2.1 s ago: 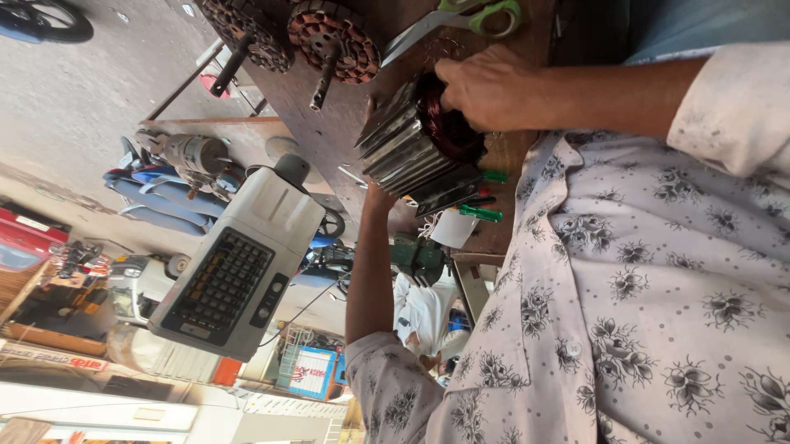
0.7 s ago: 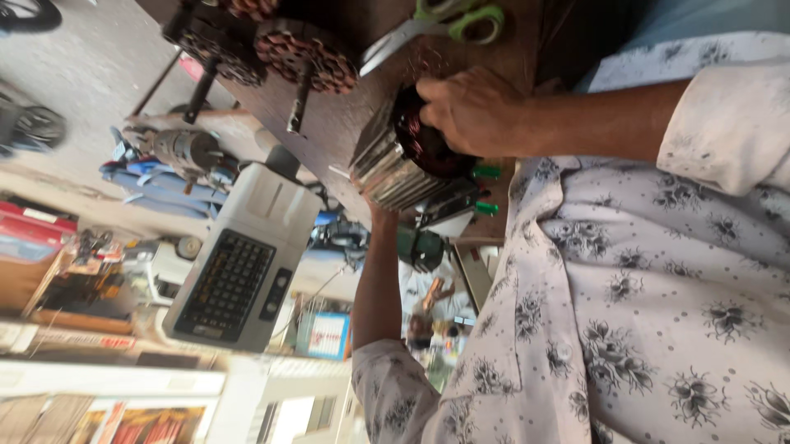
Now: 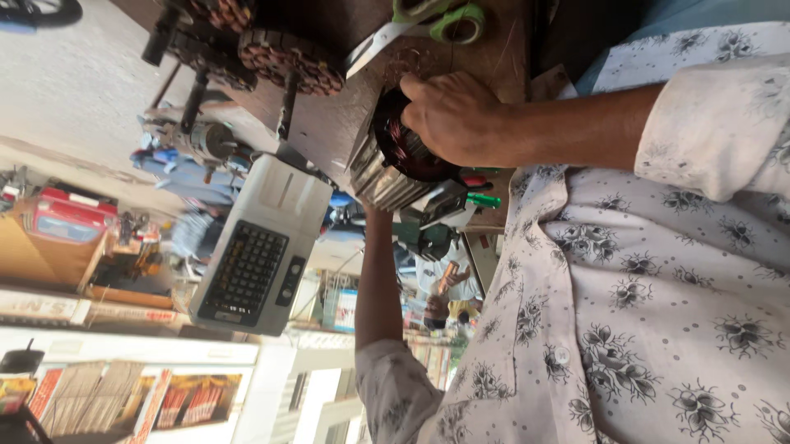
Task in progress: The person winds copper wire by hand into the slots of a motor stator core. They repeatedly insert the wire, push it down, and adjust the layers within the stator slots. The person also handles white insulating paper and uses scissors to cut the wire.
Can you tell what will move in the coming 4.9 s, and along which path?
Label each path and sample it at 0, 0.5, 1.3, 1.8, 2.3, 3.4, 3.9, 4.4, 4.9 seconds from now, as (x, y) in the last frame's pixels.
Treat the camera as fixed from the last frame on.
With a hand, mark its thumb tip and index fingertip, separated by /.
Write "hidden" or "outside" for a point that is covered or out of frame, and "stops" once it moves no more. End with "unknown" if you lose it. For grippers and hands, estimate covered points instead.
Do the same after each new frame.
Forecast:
finned metal motor stator with copper windings: (402, 153) (414, 141) (415, 135) (413, 142) (399, 160) (395, 170) (394, 173) (403, 165) (406, 157)
left hand: (371, 165)/(383, 153) (413, 159)/(413, 142) (422, 146)/(416, 131) (418, 151)/(412, 137) (397, 162)/(392, 147) (397, 169)/(393, 156) (404, 170)/(401, 157) (407, 173)/(404, 162) (410, 161)/(407, 149)
right hand: (421, 120)/(442, 128) (439, 116)/(437, 117) (455, 111)/(430, 102) (429, 112)/(437, 112) (414, 129)/(430, 130) (422, 147)/(441, 152) (416, 154)/(434, 153) (419, 136)/(438, 138) (426, 128)/(439, 130)

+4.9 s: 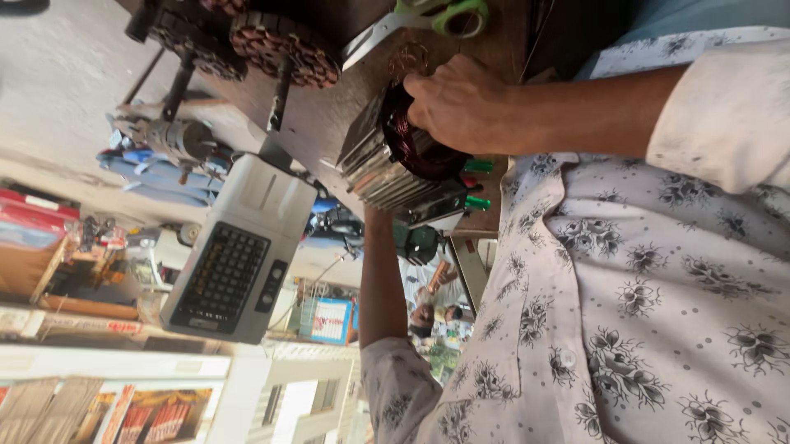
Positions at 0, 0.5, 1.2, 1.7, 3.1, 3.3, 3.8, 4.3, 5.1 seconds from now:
finned metal motor stator with copper windings: (400, 152) (408, 143) (409, 144) (411, 153) (388, 162) (388, 165) (392, 176) (392, 185) (386, 201)
left hand: (401, 158)/(399, 146) (414, 156)/(412, 145) (415, 155)/(409, 141) (407, 162)/(401, 148) (366, 163)/(371, 151) (372, 167)/(377, 156) (388, 175)/(390, 163) (396, 177)/(397, 165) (402, 183)/(402, 171)
right hand: (426, 116)/(438, 120) (436, 105)/(446, 99) (432, 122)/(429, 113) (445, 121)/(460, 119) (418, 134)/(436, 137) (407, 136)/(422, 137) (421, 152)/(437, 148) (420, 163)/(436, 160) (420, 184)/(432, 172)

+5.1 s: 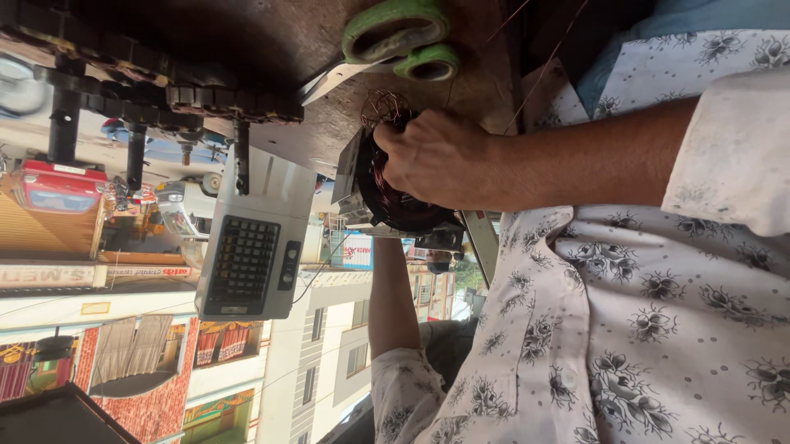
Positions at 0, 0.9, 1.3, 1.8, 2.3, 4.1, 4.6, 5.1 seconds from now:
finned metal motor stator with copper windings: (388, 183) (402, 168) (420, 135) (423, 120) (429, 112) (441, 96) (431, 120) (472, 32)
left hand: (405, 152)/(404, 136) (409, 153)/(408, 137) (412, 128)/(410, 113) (401, 125)/(405, 109) (407, 109)/(412, 91) (409, 104)/(390, 92) (379, 122)/(359, 90) (427, 70)/(421, 50)
right hand: (420, 177)/(433, 162) (456, 161)/(464, 155) (487, 126)/(499, 118) (499, 111)/(508, 104) (454, 89)/(470, 91) unknown

